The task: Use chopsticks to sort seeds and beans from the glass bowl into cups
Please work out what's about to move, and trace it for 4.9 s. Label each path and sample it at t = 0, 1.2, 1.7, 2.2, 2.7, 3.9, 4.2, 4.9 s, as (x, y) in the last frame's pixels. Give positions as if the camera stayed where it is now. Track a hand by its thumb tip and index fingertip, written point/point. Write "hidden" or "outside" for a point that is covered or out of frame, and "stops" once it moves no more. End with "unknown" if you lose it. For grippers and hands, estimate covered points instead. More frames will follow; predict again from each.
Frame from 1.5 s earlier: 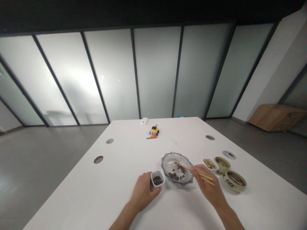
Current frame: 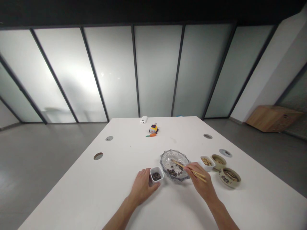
right hand: (186, 167)/(184, 171) (184, 168)/(182, 172) (181, 170)/(178, 172) (182, 169)/(179, 171) (183, 168)/(180, 171) (193, 167)/(190, 171) (188, 167)/(187, 174) (188, 167)/(187, 172)

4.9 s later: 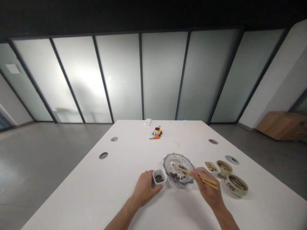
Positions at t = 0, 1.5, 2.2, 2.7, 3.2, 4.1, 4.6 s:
right hand: (192, 172)/(190, 176) (192, 170)/(189, 172) (198, 169)/(194, 172) (200, 169)/(195, 173) (197, 169)/(194, 174) (195, 170)/(193, 172) (191, 171)/(189, 174)

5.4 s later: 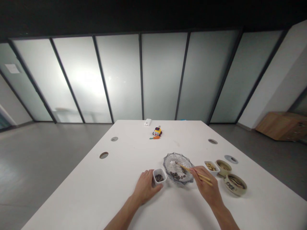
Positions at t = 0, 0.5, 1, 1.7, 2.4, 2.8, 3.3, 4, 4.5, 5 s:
right hand: (192, 170)/(189, 172) (197, 166)/(192, 172) (188, 171)/(186, 173) (198, 165)/(193, 171) (195, 170)/(194, 174) (194, 170)/(192, 175) (196, 170)/(193, 172) (197, 168)/(195, 172) (192, 169)/(191, 173) (190, 169)/(187, 172)

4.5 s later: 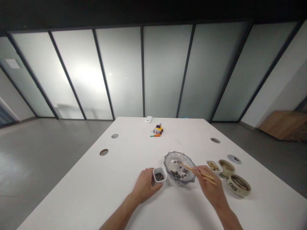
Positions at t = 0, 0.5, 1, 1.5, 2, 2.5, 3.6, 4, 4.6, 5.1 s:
pair of wooden chopsticks: (198, 173) (197, 173) (192, 173) (194, 173) (194, 173) (194, 174) (191, 174) (195, 173) (199, 173) (191, 174)
right hand: (194, 169)/(192, 172) (192, 169)/(188, 172) (189, 171)/(186, 174) (191, 170)/(188, 174) (189, 170)/(188, 173) (190, 171)/(188, 173) (187, 171)/(185, 174) (192, 169)/(189, 171) (198, 167)/(194, 171) (187, 171)/(186, 173)

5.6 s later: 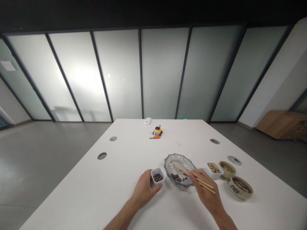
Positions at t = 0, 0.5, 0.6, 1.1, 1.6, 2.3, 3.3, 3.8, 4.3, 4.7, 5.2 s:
pair of wooden chopsticks: (194, 178) (198, 184) (194, 190) (175, 198) (174, 196) (175, 195) (186, 192) (192, 180) (194, 177) (198, 178) (200, 179)
small white square cup of dark seeds: (158, 176) (154, 172) (151, 169) (151, 169) (152, 170) (152, 170) (153, 171) (156, 175) stops
small dark seed: hidden (164, 176) (164, 176) (164, 176) (162, 175) (162, 175) (161, 162) hidden hidden hidden hidden
left hand: (158, 186)/(156, 179) (156, 179)/(153, 174) (153, 174)/(150, 172) (154, 175)/(150, 173) (154, 176)/(151, 174) (154, 177)/(151, 174) (154, 178)/(152, 174) (157, 184)/(155, 176) (158, 185)/(156, 177) stops
right hand: (190, 174)/(187, 177) (196, 177)/(191, 182) (188, 184)/(184, 188) (170, 195)/(168, 198) (170, 194)/(168, 197) (171, 194)/(168, 197) (182, 190)/(178, 190) (189, 177)/(186, 179) (189, 173)/(188, 176) (196, 173)/(191, 175) (196, 175)/(194, 178)

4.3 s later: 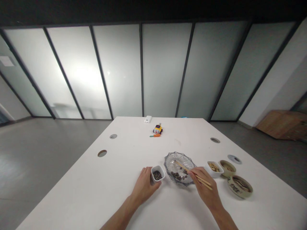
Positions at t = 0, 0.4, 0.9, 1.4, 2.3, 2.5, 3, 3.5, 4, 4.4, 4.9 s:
pair of wooden chopsticks: (194, 175) (198, 177) (200, 177) (199, 178) (202, 179) (202, 179) (203, 179) stops
right hand: (190, 172)/(188, 174) (196, 171)/(192, 173) (196, 173)/(194, 176) (193, 174)/(190, 177) (196, 174)/(194, 180) (196, 174)/(194, 179) (198, 174)/(196, 178) stops

